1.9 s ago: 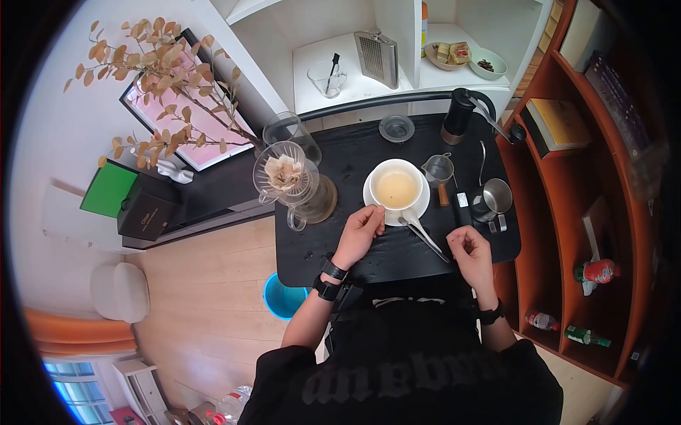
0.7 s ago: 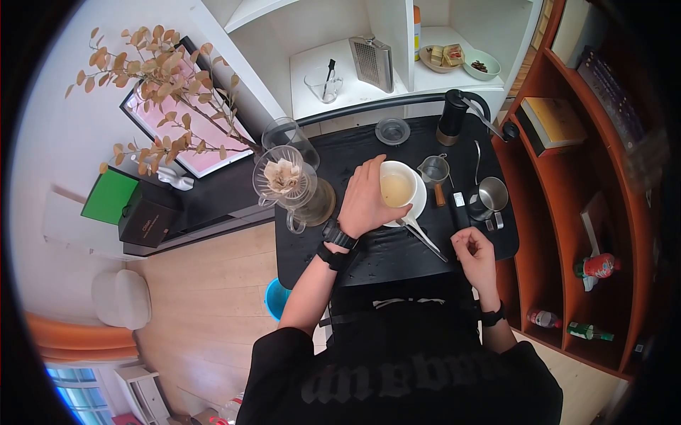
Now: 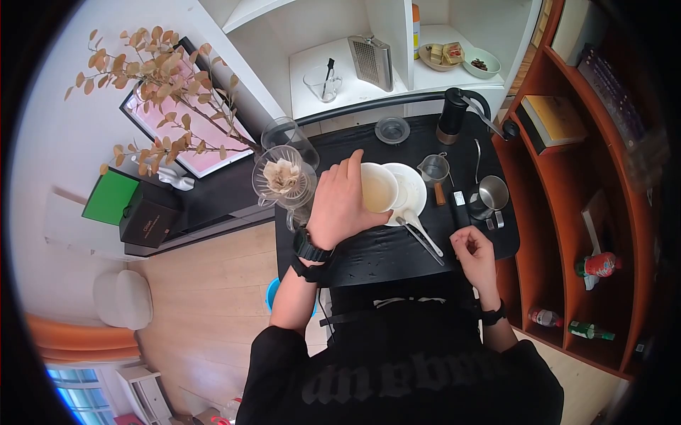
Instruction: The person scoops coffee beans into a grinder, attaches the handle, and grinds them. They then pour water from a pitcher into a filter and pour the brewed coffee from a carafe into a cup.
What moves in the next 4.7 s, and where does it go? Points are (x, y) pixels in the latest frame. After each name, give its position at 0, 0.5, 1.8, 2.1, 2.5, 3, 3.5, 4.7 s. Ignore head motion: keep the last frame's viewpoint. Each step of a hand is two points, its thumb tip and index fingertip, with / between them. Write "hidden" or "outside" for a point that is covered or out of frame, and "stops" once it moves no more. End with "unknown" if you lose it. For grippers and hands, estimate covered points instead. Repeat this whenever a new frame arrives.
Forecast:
white coffee cup: (376, 189) (382, 183) (391, 187) (391, 187) (391, 187) (388, 187) (384, 188) (381, 187)
left hand: (384, 210)/(363, 152) (394, 207)/(367, 148) (379, 219)/(367, 194) (368, 252)/(368, 247) (370, 251)/(368, 246) (361, 269)/(358, 259) (358, 300)/(355, 290) (386, 208)/(363, 160)
right hand: (454, 237)/(454, 241) (453, 237)/(453, 241) (454, 243)/(455, 245) (446, 241)/(447, 243) (420, 216)/(422, 214) (391, 215)/(383, 155) (392, 217)/(376, 165) (382, 211)/(376, 161)

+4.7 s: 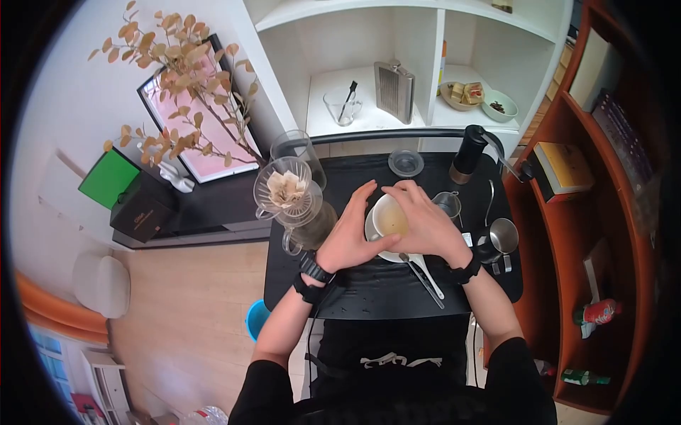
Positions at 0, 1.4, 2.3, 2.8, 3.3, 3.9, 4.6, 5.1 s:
white coffee cup: (390, 218) (401, 205) (397, 205) (396, 206) (397, 202) stops
left hand: (394, 240)/(376, 186) (376, 212)/(379, 227) (368, 209)/(374, 228) (362, 208)/(369, 232) (365, 209)/(374, 227) (365, 208)/(366, 233) (363, 208)/(372, 227) (364, 208)/(368, 231)
right hand: (389, 244)/(390, 189) (394, 227)/(409, 172) (389, 233)/(410, 165) (388, 235)/(408, 168) (390, 231)/(408, 167) stops

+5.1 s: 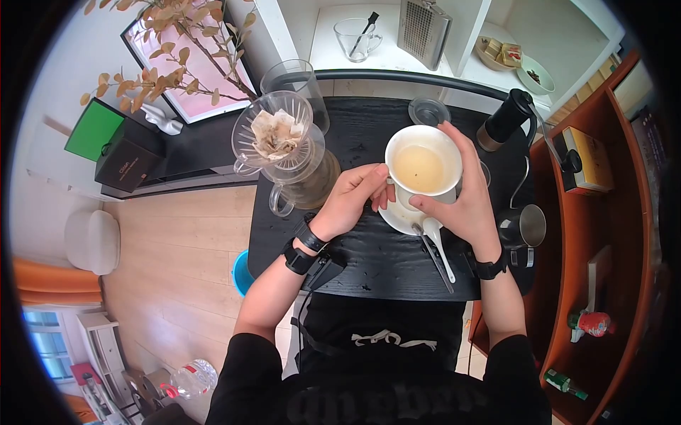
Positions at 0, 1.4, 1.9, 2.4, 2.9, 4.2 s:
left hand: (380, 167)/(381, 197) (361, 153)/(364, 192) (371, 162)/(374, 196) (377, 164)/(373, 194) (383, 169)/(382, 195) (374, 159)/(369, 189)
right hand: (412, 199)/(447, 125) (456, 155)/(457, 129) (411, 198)/(443, 128) (414, 203)/(441, 128) (421, 200)/(436, 130) (462, 151)/(469, 124)

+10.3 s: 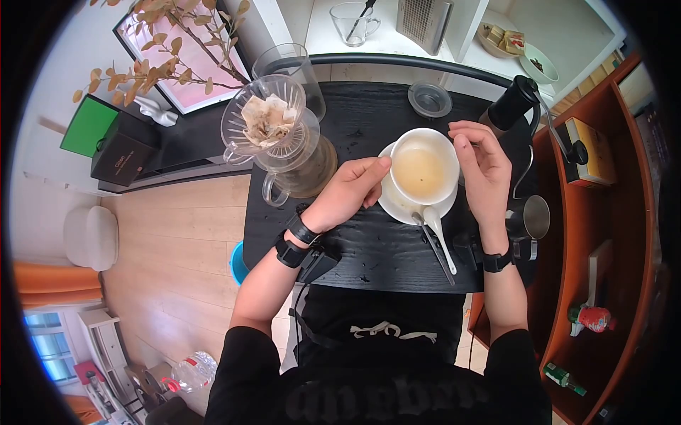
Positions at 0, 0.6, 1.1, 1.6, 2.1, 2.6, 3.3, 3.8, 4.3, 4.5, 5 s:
left hand: (385, 158)/(376, 189) (383, 158)/(380, 188) (386, 158)/(373, 190) (383, 154)/(377, 188) (383, 155)/(373, 189) (388, 158)/(370, 190) (391, 166)/(377, 196) (391, 178)/(381, 201) (398, 183)/(390, 201) (399, 186)/(388, 202) (395, 179)/(388, 200)
right hand: (458, 140)/(452, 134) (454, 142)/(451, 135) (453, 142)/(452, 136) (457, 139)/(454, 131) (461, 138)/(455, 124) (460, 138)/(450, 128) (452, 144)/(444, 134) (448, 147)/(442, 132) stops

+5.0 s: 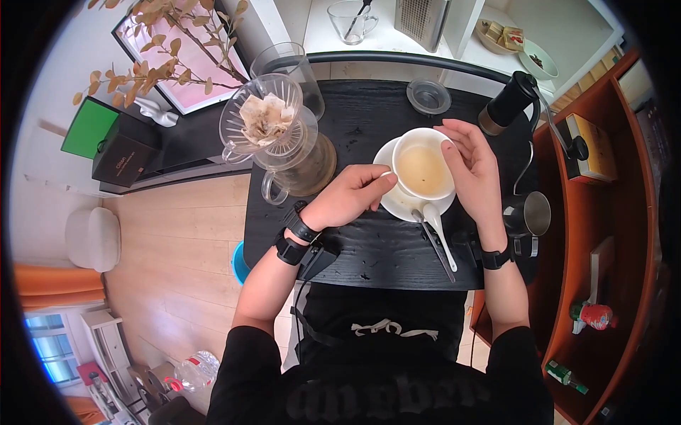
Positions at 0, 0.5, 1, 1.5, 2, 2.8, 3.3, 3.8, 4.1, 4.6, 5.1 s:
white coffee cup: (424, 165) (422, 160) (417, 151) (422, 160) (422, 160) (423, 157) (430, 154) (433, 151) (433, 151) (425, 154) (419, 160)
left hand: (394, 176)/(387, 197) (385, 159)/(374, 188) (379, 154)/(368, 184) (377, 154)/(367, 191) (372, 151)/(381, 187) (373, 152)/(382, 173) (346, 129)/(362, 155) (350, 132)/(360, 159) stops
right hand: (445, 143)/(445, 125) (449, 140)/(450, 121) (412, 193)/(435, 112) (413, 195)/(438, 110) (411, 194)/(435, 113) (414, 190)/(440, 110) (416, 186)/(446, 112) (418, 175)/(451, 113) (418, 174)/(450, 116) (413, 184)/(444, 113) (414, 191)/(435, 117)

